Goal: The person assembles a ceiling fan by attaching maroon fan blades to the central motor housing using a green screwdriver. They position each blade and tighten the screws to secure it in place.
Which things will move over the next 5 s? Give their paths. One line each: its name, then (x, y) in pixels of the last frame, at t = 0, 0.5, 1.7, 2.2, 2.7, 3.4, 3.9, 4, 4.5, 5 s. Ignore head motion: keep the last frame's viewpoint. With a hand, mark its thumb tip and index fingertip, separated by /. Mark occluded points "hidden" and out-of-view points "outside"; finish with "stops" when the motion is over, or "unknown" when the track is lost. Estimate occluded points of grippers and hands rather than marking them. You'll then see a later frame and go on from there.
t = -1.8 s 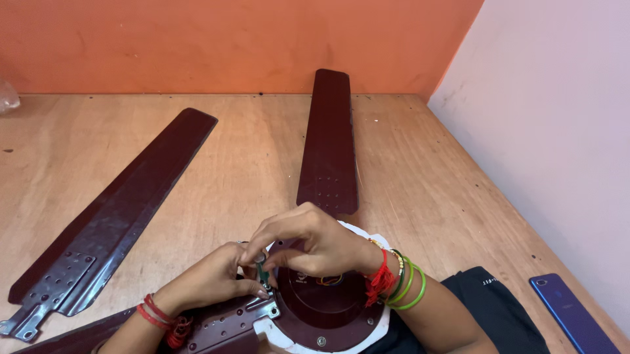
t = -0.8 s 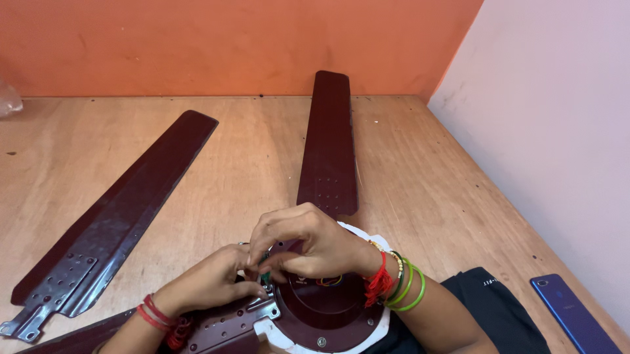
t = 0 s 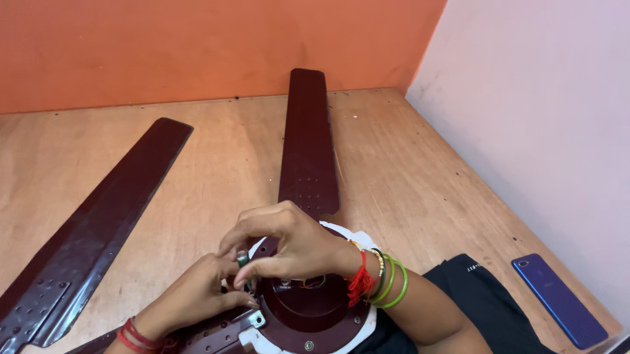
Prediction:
green screwdriver: (246, 272) (247, 283) (254, 258) (252, 256) (253, 255) (258, 238) (282, 220) (280, 219) (276, 221) (274, 225)
maroon fan blade: (162, 343) (162, 343) (162, 343) (162, 343) (149, 333) (131, 308) (195, 207) (194, 200) (145, 203) (153, 197)
left hand: (253, 305)/(251, 286) (252, 312)/(249, 292) outside/(292, 350) (256, 349)/(242, 311) (236, 332)/(225, 291) (215, 288)/(230, 258) (233, 285)/(263, 267) (222, 272)/(249, 256) (90, 267)/(91, 256) (164, 258)/(127, 230)
right hand: (240, 279)/(228, 253) (245, 268)/(227, 263) (244, 240)/(233, 216) (243, 239)/(230, 218) (244, 237)/(231, 214) (260, 214)/(254, 175) (295, 188)/(301, 155) (292, 189)/(298, 156) (286, 190)/(290, 158) (279, 193)/(281, 161)

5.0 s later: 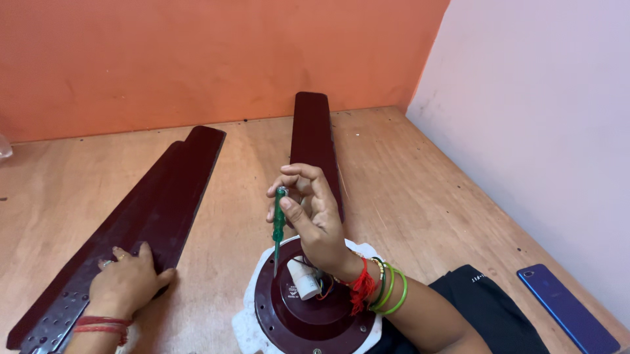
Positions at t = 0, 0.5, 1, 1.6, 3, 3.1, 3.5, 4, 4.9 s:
green screwdriver: (279, 229) (278, 229) (275, 228) (273, 226) hidden hidden hidden hidden (264, 249)
maroon fan blade: (167, 208) (163, 213) (162, 224) (145, 226) (98, 243) (96, 240) (94, 237) (88, 260) (88, 260)
small metal screw: hidden hidden hidden hidden outside outside outside outside (286, 330)
left hand: (175, 268)/(141, 242) (154, 288)/(128, 271) (119, 323)/(100, 296) (136, 292)/(91, 243) (114, 302)/(67, 309) (114, 299)/(63, 308) (119, 293)/(74, 287) outside (276, 330)/(285, 319)
right hand: (283, 200)/(285, 171) (282, 200)/(283, 172) (279, 200)/(281, 171) (277, 199)/(277, 171) (303, 253)/(276, 239) (294, 259)/(276, 241) (299, 312)/(258, 307) (285, 327)/(269, 305) (255, 234)/(246, 221)

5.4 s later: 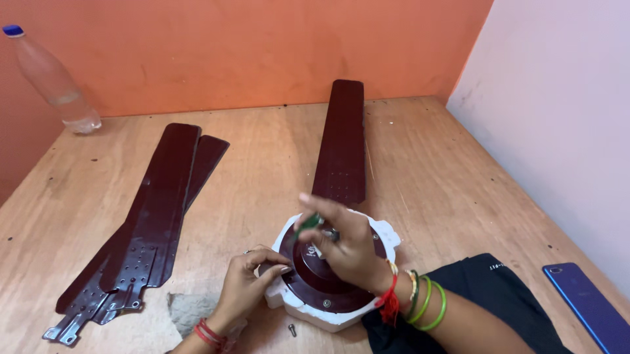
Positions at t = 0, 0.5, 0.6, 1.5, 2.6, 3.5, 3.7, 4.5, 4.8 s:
green screwdriver: (307, 225) (300, 250) (300, 249) (294, 252) (294, 252) (293, 251) (295, 253) (289, 260) (285, 257)
left hand: (284, 269)/(288, 263) (288, 279)/(289, 252) (288, 279)/(290, 255) (289, 284)/(288, 268) (291, 288)/(284, 271) (293, 285)/(288, 272) (289, 283)/(288, 273) stops
right hand: (300, 236)/(302, 199) (295, 261)/(300, 233) (293, 261)/(298, 232) (288, 264)/(294, 239) (285, 267)/(291, 234) (285, 263)/(286, 239) (281, 271)/(288, 234) (285, 272)/(278, 242) (286, 264)/(276, 242)

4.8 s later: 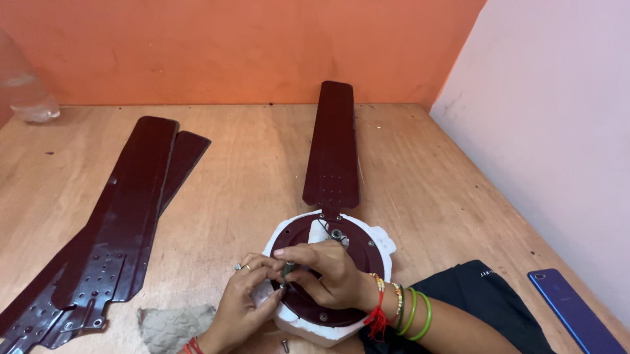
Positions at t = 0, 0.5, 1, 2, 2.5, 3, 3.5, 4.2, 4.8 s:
left hand: (282, 294)/(284, 278) (283, 293)/(282, 282) (283, 294)/(284, 279) (284, 293)/(283, 281) (280, 296)/(283, 281) (275, 296)/(280, 281) (270, 301)/(279, 281) (284, 284)/(281, 279) (289, 289)/(284, 276)
right hand: (287, 275)/(278, 252) (289, 271)/(278, 250) (292, 271)/(277, 253) (296, 265)/(281, 248) (293, 271)/(281, 249) (284, 285)/(280, 252) (286, 274)/(287, 252) (291, 271)/(278, 248) (282, 283)/(286, 250)

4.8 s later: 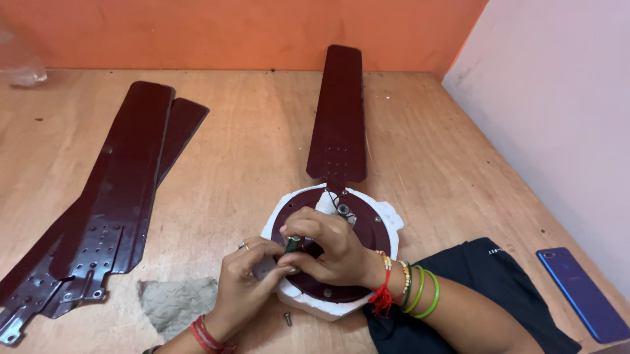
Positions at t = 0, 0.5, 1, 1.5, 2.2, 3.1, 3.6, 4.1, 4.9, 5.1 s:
green screwdriver: (291, 247) (280, 244) (280, 245) (278, 245) (279, 245) (284, 239) (286, 246) stops
left hand: (288, 268)/(283, 255) (283, 262)/(289, 253) (283, 261)/(285, 251) (279, 260)/(282, 253) (277, 260)/(283, 251) (280, 263)/(283, 251) (280, 265)/(282, 254) (284, 267)/(288, 256) (280, 260)/(287, 256) (278, 258)/(280, 254)
right hand: (280, 263)/(285, 230) (285, 254)/(273, 217) (293, 247)/(274, 224) (289, 243)/(269, 223) (289, 245)/(275, 218) (287, 247)/(273, 220) (289, 248)/(276, 226) (291, 246)/(278, 229) (284, 251)/(281, 230) (286, 258)/(288, 231)

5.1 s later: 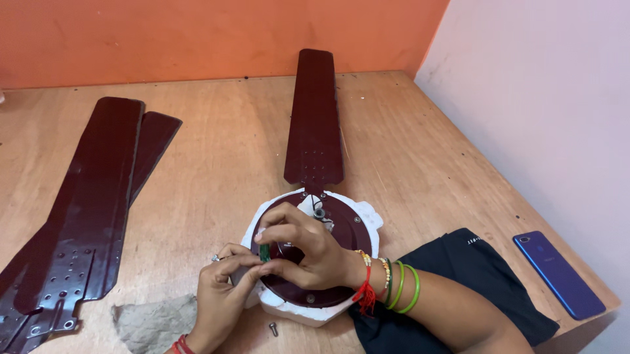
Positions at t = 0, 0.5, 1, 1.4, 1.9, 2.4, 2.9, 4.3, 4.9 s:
right hand: (266, 267)/(264, 240) (262, 257)/(266, 235) (265, 254)/(252, 229) (266, 250)/(254, 224) (269, 267)/(263, 233) (260, 254)/(257, 228) (264, 248)/(260, 225) (264, 251)/(264, 225) (266, 267)/(267, 230)

